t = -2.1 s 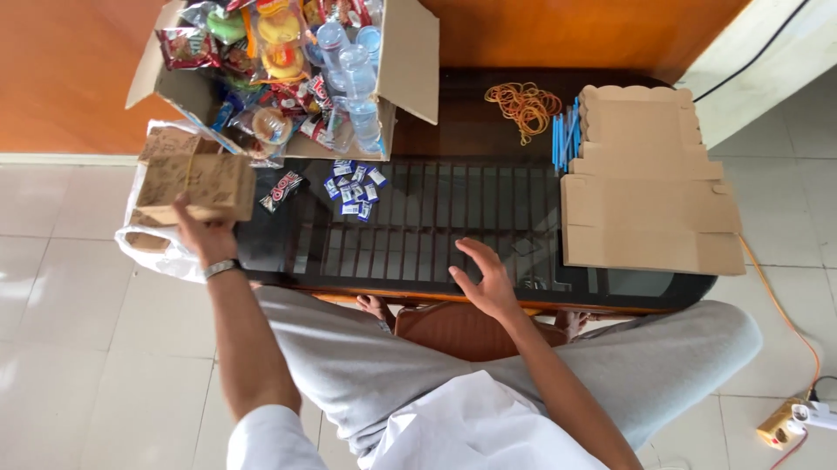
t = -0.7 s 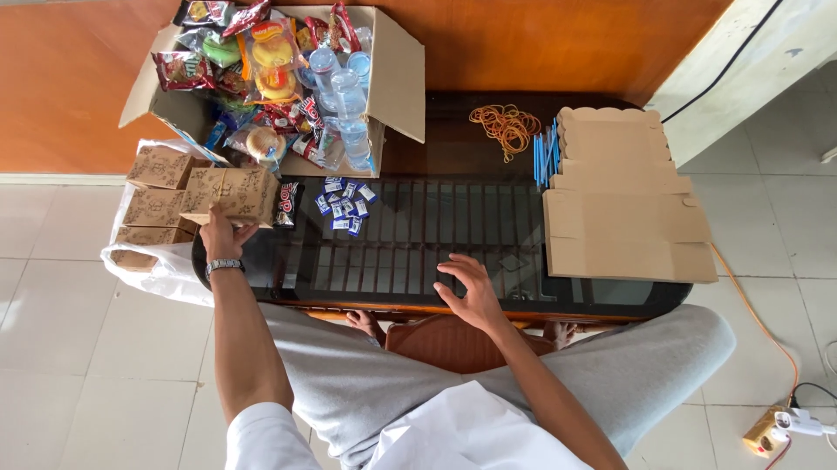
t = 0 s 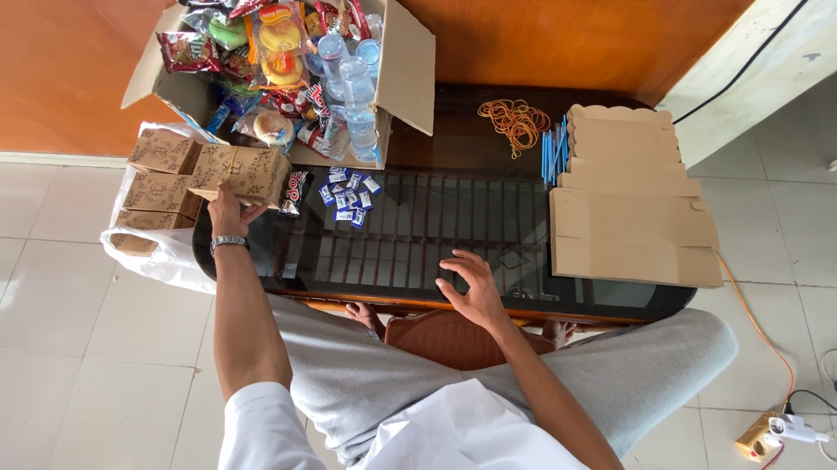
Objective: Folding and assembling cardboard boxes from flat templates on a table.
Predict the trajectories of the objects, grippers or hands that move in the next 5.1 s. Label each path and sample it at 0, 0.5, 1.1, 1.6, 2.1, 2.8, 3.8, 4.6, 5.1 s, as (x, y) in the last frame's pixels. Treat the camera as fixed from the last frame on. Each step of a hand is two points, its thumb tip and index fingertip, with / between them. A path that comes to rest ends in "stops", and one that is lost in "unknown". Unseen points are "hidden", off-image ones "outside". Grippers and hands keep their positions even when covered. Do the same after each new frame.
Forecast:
left hand: (221, 177)/(229, 195) (229, 184)/(246, 196) (237, 187)/(247, 199) (334, 250)/(317, 239) (472, 273)/(471, 252) (470, 273)/(470, 253) (470, 274)/(470, 253) (556, 302)/(563, 275) (570, 295)/(577, 268)
right hand: (436, 281)/(438, 267) (437, 281)/(439, 267) (438, 282)/(438, 268) (454, 273)/(453, 263) (545, 259)/(588, 230) (604, 253)/(608, 253) (614, 253)/(615, 246) (600, 250)/(602, 246) (640, 232)/(641, 239)

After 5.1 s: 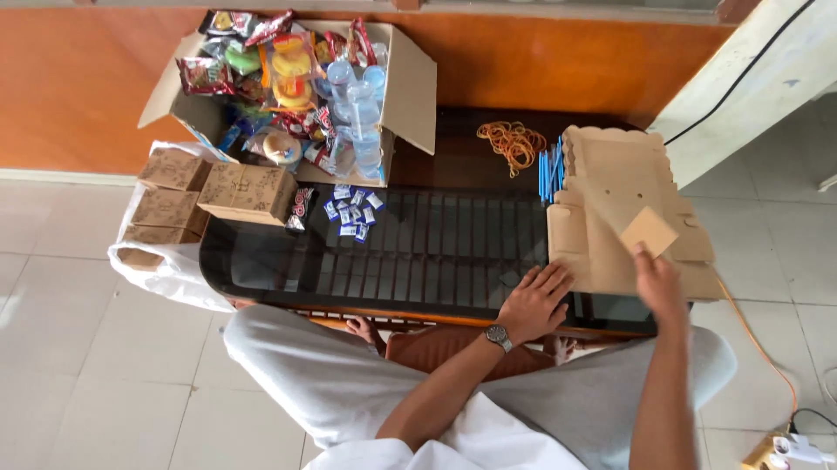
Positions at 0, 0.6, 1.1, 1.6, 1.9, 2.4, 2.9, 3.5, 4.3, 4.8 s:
scalloped cardboard box template: (625, 198) (750, 153) (703, 159) (608, 189) (600, 200) (605, 200) (603, 206) (603, 205) (600, 206) (594, 199)
right hand: (635, 244)/(637, 251) (818, 174)/(801, 216) (731, 195)/(738, 242) (536, 237)/(541, 233) (532, 259)/(540, 240) (620, 189)/(629, 181) (645, 168)/(667, 165) (646, 173)/(652, 179) (665, 157)/(659, 151) (659, 138)/(664, 132)

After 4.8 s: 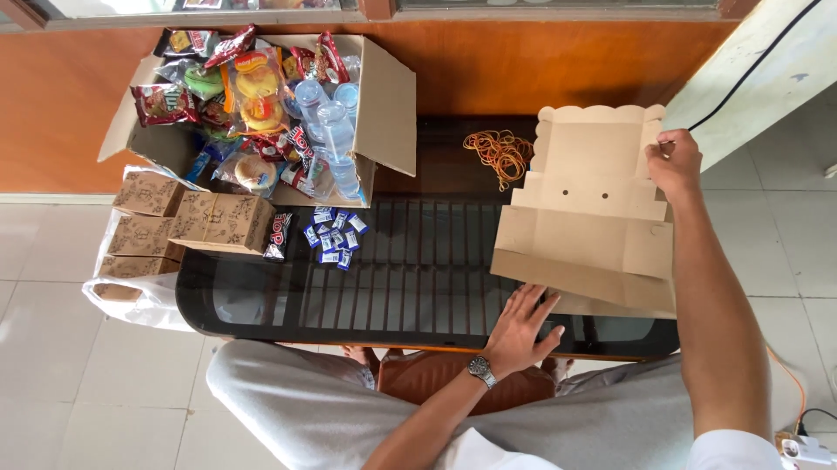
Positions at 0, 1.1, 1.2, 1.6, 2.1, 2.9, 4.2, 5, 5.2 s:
scalloped cardboard box template: (585, 213) (452, 244) (452, 243) (454, 240) (456, 243) (455, 244) (455, 240) stops
left hand: (560, 328)/(556, 297) (399, 306)/(372, 307) (387, 304)/(378, 301) (455, 309)/(453, 274) (443, 334)/(431, 285) (408, 323)/(405, 286) (441, 324)/(431, 293) (395, 279)/(386, 253) (400, 282)/(382, 244)
right hand: (652, 146)/(658, 139) (498, 238)/(506, 221) (480, 277)/(486, 260) (447, 324)/(450, 283) (467, 333)/(477, 282) (488, 335)/(485, 294) (485, 325)/(480, 292) (517, 275)/(526, 254) (510, 276)/(527, 247)

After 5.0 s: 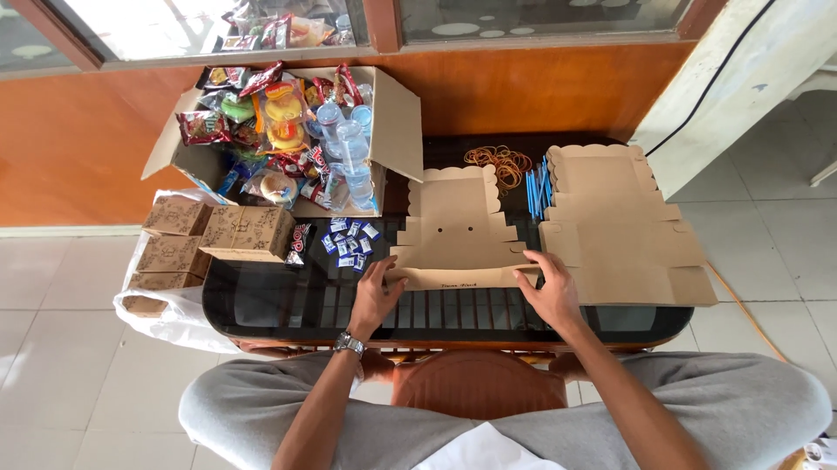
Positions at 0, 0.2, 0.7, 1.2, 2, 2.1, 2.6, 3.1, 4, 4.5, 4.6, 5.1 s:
left hand: (404, 280)/(395, 256) (409, 282)/(392, 246) (441, 302)/(457, 286) (459, 315)/(466, 284) (461, 322)/(465, 291) (461, 322)/(464, 292) (446, 306)/(444, 294) (412, 308)/(405, 296) (456, 317)/(462, 294) (455, 307)/(452, 300) stops
right hand: (517, 272)/(524, 251) (510, 272)/(524, 244) (507, 268)/(523, 240) (487, 289)/(481, 273) (472, 315)/(469, 293) (471, 314)/(470, 294) (473, 313)/(470, 294) (475, 312)/(468, 293) (472, 312)/(469, 297) (477, 309)/(478, 295) (482, 305)/(484, 295) (507, 302)/(514, 295)

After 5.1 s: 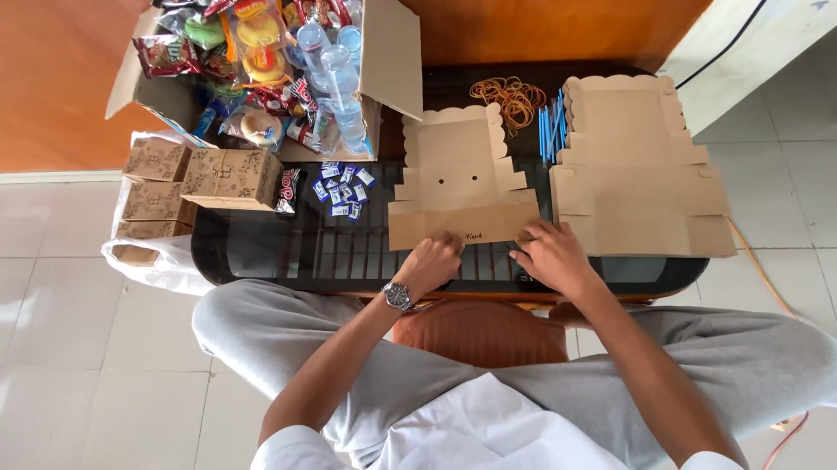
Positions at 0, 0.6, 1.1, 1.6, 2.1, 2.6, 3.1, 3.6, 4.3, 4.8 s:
scalloped cardboard box template: (459, 189) (460, 188) (461, 188) (458, 193) (457, 201) (459, 215) (457, 221) (457, 218) (460, 203) (460, 195)
left hand: (453, 257)/(452, 254) (455, 263)/(457, 249) (455, 261)/(458, 246) (453, 267)/(454, 256) (440, 266)/(436, 241) (441, 276)/(439, 252) (422, 298)/(438, 258) (430, 277)/(432, 255) (400, 235)/(403, 238) (397, 221)/(384, 232)
right hand: (512, 253)/(520, 245) (525, 249)/(529, 245) (537, 243)/(542, 240) (502, 253)/(499, 234) (494, 261)/(492, 235) (495, 279)/(496, 250) (492, 295)/(496, 256) (498, 291)/(488, 245) (525, 243)/(513, 229) (530, 216)/(544, 183)

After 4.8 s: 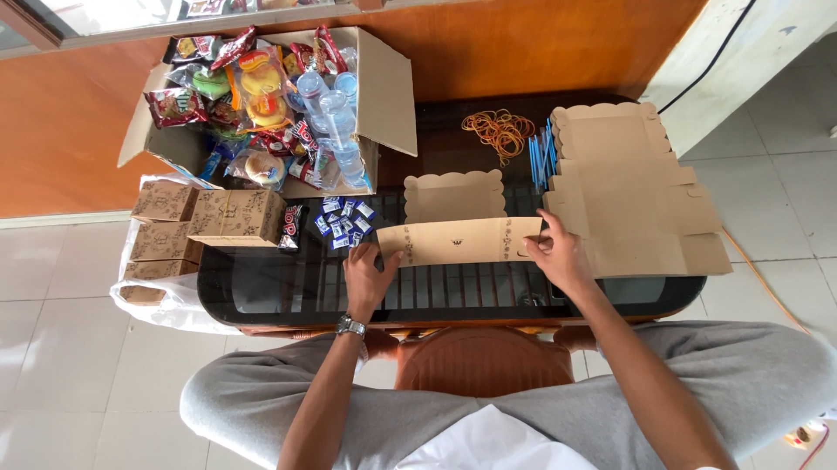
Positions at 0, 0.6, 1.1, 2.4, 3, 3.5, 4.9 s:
left hand: (397, 253)/(385, 263) (442, 288)/(448, 269) (446, 292)/(447, 266) (445, 293)/(448, 266) (443, 292)/(447, 267) (442, 289)/(448, 268) (530, 294)/(525, 261)
right hand: (526, 242)/(537, 210) (524, 248)/(543, 210) (512, 241)/(527, 214) (498, 244)/(491, 239) (465, 279)/(457, 268) (466, 280)/(467, 271) (526, 280)/(528, 273)

